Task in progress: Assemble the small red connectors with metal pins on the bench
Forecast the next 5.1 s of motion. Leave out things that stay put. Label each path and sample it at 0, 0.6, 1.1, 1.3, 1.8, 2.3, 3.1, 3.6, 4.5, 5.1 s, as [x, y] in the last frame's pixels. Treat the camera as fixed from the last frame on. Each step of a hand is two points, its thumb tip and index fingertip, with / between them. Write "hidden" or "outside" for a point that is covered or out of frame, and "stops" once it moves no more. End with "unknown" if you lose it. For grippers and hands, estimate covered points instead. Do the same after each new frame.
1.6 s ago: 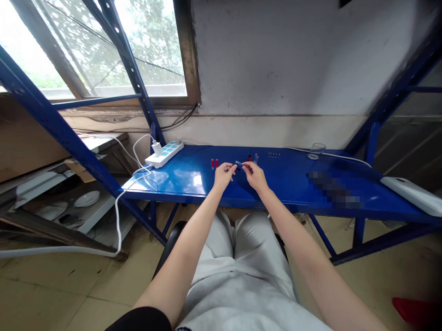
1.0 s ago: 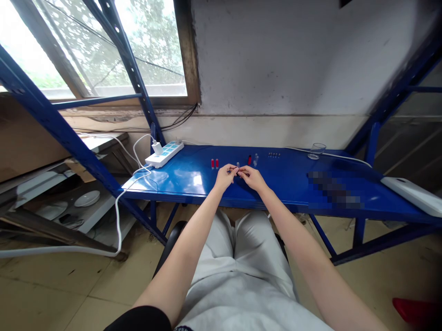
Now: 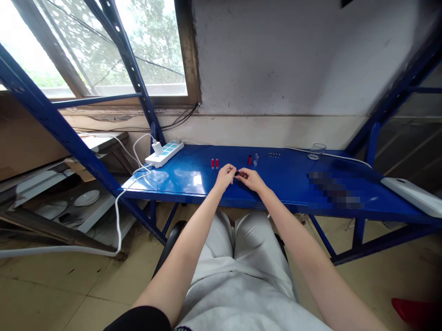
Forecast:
small black connector body: [238, 173] [244, 167] [254, 165] [252, 164] [249, 163] stops
left hand: [235, 169]/[235, 172] [232, 167]/[234, 171] [233, 167]/[234, 172] [232, 167]/[234, 173] [233, 167]/[235, 173] [233, 167]/[234, 173] [233, 167]/[235, 174] [233, 168]/[235, 174] [233, 168]/[235, 174] [223, 167]/[218, 156]
right hand: [236, 177]/[236, 175] [242, 170]/[243, 169] [252, 168]/[255, 170] [251, 167]/[254, 169] [249, 166]/[251, 168] [248, 164]/[251, 166] [256, 168]/[256, 168] [254, 167]/[256, 168] [253, 161]/[252, 166] [247, 165]/[246, 172]

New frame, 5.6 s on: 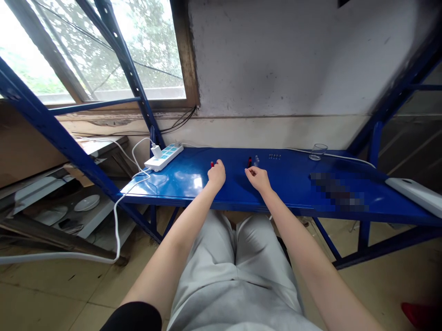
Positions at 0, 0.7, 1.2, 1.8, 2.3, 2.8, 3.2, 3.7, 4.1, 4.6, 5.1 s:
small red connector body: [216, 164] [233, 167] [238, 170] [238, 170] [238, 169] [232, 167] [238, 175] [237, 176] [236, 174] [238, 175] [250, 167]
left hand: [219, 170]/[219, 162] [230, 165]/[232, 164] [236, 169]/[238, 167] [235, 168]/[237, 167] [235, 168]/[237, 167] [229, 165]/[231, 166] [237, 169]/[238, 173] [237, 170]/[238, 172] [235, 169]/[238, 169] [236, 172]/[236, 167] [233, 171]/[235, 171]
right hand: [246, 169]/[246, 177] [243, 170]/[242, 173] [246, 168]/[246, 175] [246, 169]/[246, 174] [245, 170]/[242, 171] [250, 167]/[248, 173] [245, 169]/[244, 174] [238, 176]/[239, 178] [238, 177]/[237, 177] [238, 177]/[237, 178] [248, 170]/[250, 172]

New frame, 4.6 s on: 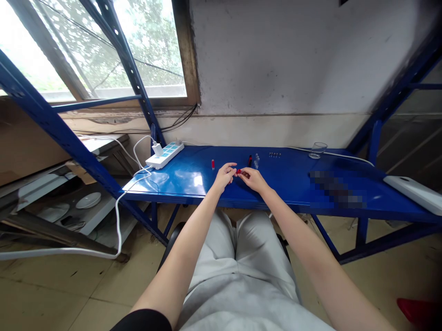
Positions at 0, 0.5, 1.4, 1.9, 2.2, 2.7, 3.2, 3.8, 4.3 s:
small red connector body: [239, 172] [249, 164] stops
left hand: [237, 169]/[237, 165] [234, 169]/[236, 168] [235, 169]/[238, 171] [236, 170]/[238, 171] [236, 170]/[238, 171] [236, 170]/[238, 171] [236, 170]/[238, 171] [230, 166]/[233, 168] [204, 153]/[203, 150]
right hand: [239, 174]/[238, 176] [248, 167]/[250, 169] [250, 167]/[253, 169] [250, 167]/[252, 169] [251, 168]/[254, 170] [256, 169]/[258, 170] [254, 168]/[257, 171] [256, 171]/[259, 170] [254, 163]/[252, 165]

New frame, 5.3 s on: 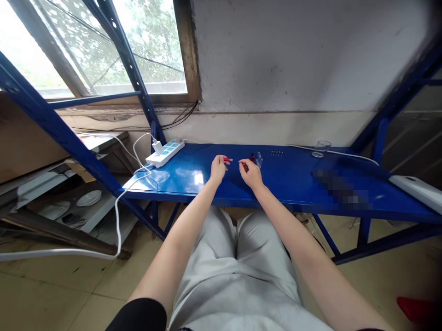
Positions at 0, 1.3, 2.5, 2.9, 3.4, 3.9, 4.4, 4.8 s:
small red connector body: [227, 160] [233, 166] [232, 172] [232, 169] [233, 168] [244, 166] [257, 166] [253, 166]
clear connector cap: [231, 160] [238, 166] [233, 163] [235, 164] hidden hidden hidden hidden
left hand: [221, 157]/[226, 159] [229, 161]/[231, 168] [233, 163]/[234, 168] [233, 163]/[235, 167] [232, 165]/[235, 164] [226, 165]/[228, 164] stops
right hand: [241, 165]/[238, 163] [239, 164]/[240, 173] [234, 171]/[234, 173] [233, 172]/[234, 173] [232, 172]/[235, 174] [243, 168]/[244, 169] [255, 169]/[258, 170] [252, 169]/[254, 170]

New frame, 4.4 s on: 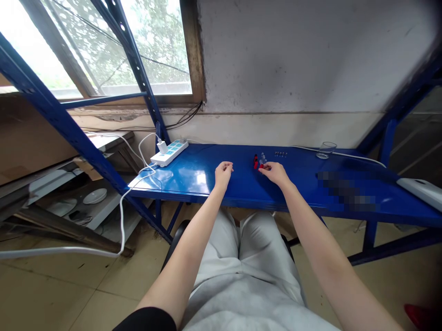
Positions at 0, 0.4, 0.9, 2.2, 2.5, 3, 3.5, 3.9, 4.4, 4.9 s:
small red connector body: [261, 166] [257, 166] [255, 168] hidden hidden [254, 168] [248, 168] [250, 167] [253, 168] [248, 167]
left hand: [231, 165]/[233, 165] [231, 166]/[233, 165] [231, 166]/[233, 165] [256, 173]/[260, 159] [256, 173]/[260, 162] [254, 170]/[257, 165] [246, 166]/[245, 165] [246, 167]/[245, 165] [249, 170]/[249, 168] [244, 169]/[244, 167]

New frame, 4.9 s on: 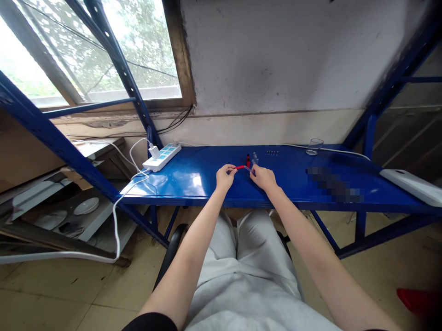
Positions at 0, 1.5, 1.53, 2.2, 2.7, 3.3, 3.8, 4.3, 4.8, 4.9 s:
small red connector body: [240, 167] [243, 169] [243, 169] [240, 170] [237, 168] [211, 164] [206, 164] stops
clear connector cap: [248, 168] [247, 171] [247, 171] [245, 172] [241, 171] hidden hidden hidden [207, 168] [207, 168]
left hand: [236, 169]/[236, 168] [241, 174]/[244, 167] [241, 173]/[244, 167] [244, 173]/[242, 172] [241, 171]/[240, 172] [214, 167]/[211, 169] [208, 168]/[206, 169] [209, 169]/[205, 169] [236, 168]/[238, 166] [242, 171]/[246, 163]
right hand: [252, 173]/[253, 172] [248, 174]/[249, 172] [248, 174]/[249, 172] [245, 174]/[245, 172] [244, 175]/[242, 170] [247, 173]/[243, 170] [247, 173]/[243, 170] [249, 172]/[244, 170] [256, 171]/[253, 173] [257, 171]/[254, 172]

